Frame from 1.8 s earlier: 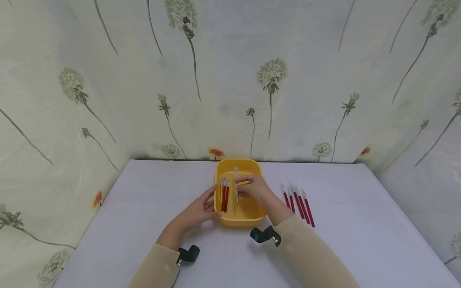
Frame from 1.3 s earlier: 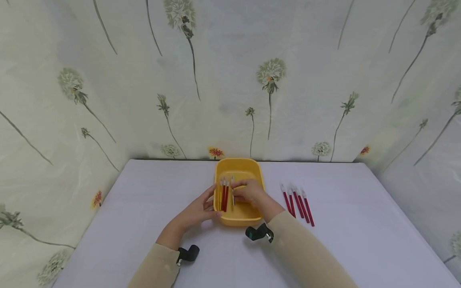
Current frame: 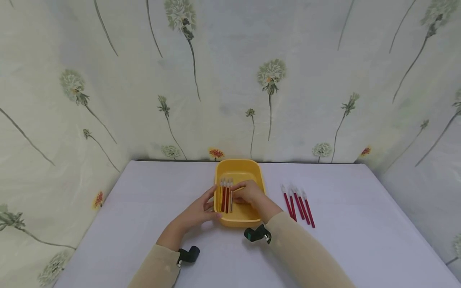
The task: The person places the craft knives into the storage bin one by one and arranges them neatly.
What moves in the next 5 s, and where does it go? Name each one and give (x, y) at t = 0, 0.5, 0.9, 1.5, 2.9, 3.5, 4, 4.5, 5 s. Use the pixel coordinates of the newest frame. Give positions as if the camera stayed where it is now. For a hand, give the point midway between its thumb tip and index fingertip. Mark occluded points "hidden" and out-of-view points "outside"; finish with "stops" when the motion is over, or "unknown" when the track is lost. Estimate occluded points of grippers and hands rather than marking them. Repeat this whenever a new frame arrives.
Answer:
red craft knife: (308, 209) (308, 209) (308, 209) (308, 209) (308, 209) (309, 208) (314, 203) (307, 195) (286, 180)
right hand: (240, 191) (245, 181) (259, 177) (291, 183) (312, 201) (313, 201) (317, 194) (311, 185) (292, 177)

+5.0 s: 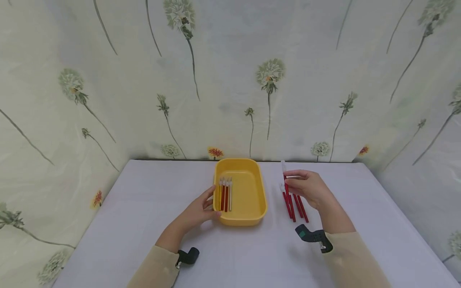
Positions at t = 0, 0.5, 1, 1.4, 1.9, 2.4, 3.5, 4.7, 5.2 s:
red craft knife: (285, 178) (259, 181) (239, 183) (235, 189) (235, 193) stops
right hand: (291, 176) (265, 174) (246, 178) (242, 184) (242, 187) (242, 185) (292, 182) (305, 198) (306, 199)

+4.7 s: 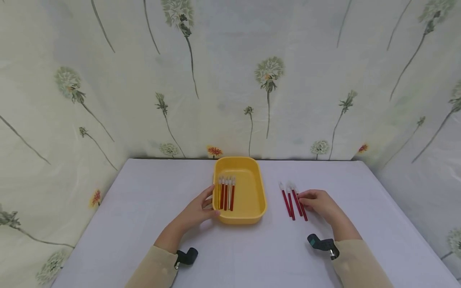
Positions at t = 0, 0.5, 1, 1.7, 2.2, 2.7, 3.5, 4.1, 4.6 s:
red craft knife: (301, 203) (300, 203) (303, 201) (297, 189) (275, 185) (256, 180) (239, 184) (237, 191) (237, 192)
right hand: (305, 197) (305, 198) (307, 196) (301, 182) (281, 176) (263, 174) (247, 179) (244, 185) (245, 187)

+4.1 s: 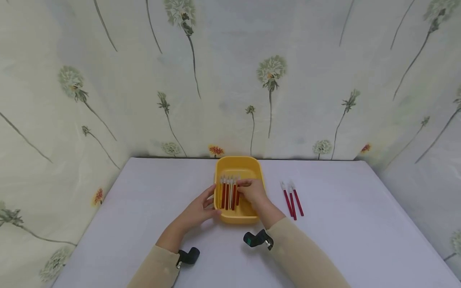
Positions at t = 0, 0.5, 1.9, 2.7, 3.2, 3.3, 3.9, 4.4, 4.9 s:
red craft knife: (297, 198) (297, 198) (297, 198) (297, 198) (298, 199) (298, 199) (300, 197) (287, 190) (259, 184)
right hand: (245, 185) (246, 186) (294, 179) (302, 193) (302, 195) (302, 195) (303, 192) (292, 183) (267, 180)

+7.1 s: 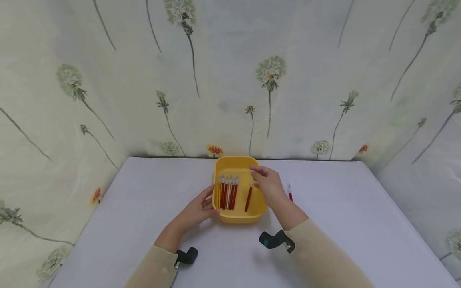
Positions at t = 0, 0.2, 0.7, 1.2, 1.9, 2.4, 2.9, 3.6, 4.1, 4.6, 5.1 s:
red craft knife: (290, 196) (290, 196) (290, 196) (290, 196) (293, 201) (294, 202) (294, 203) (295, 198) (280, 188) (261, 182) (248, 182)
right hand: (258, 168) (266, 171) (288, 180) (297, 188) (297, 195) (298, 197) (299, 197) (299, 189) (286, 179) (268, 175) (256, 176)

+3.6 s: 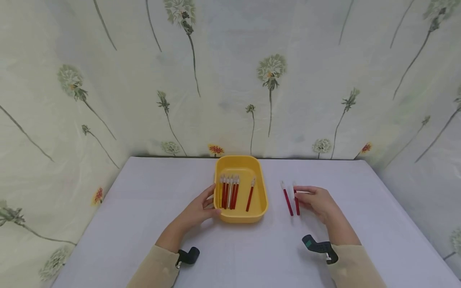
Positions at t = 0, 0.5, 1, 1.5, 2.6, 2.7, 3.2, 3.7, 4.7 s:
red craft knife: (296, 197) (281, 187) (262, 181) (249, 181) (240, 189) (240, 189) (242, 190) stops
right hand: (300, 189) (287, 179) (269, 175) (257, 175) (247, 185) (247, 186) (249, 185) (250, 180) (284, 177)

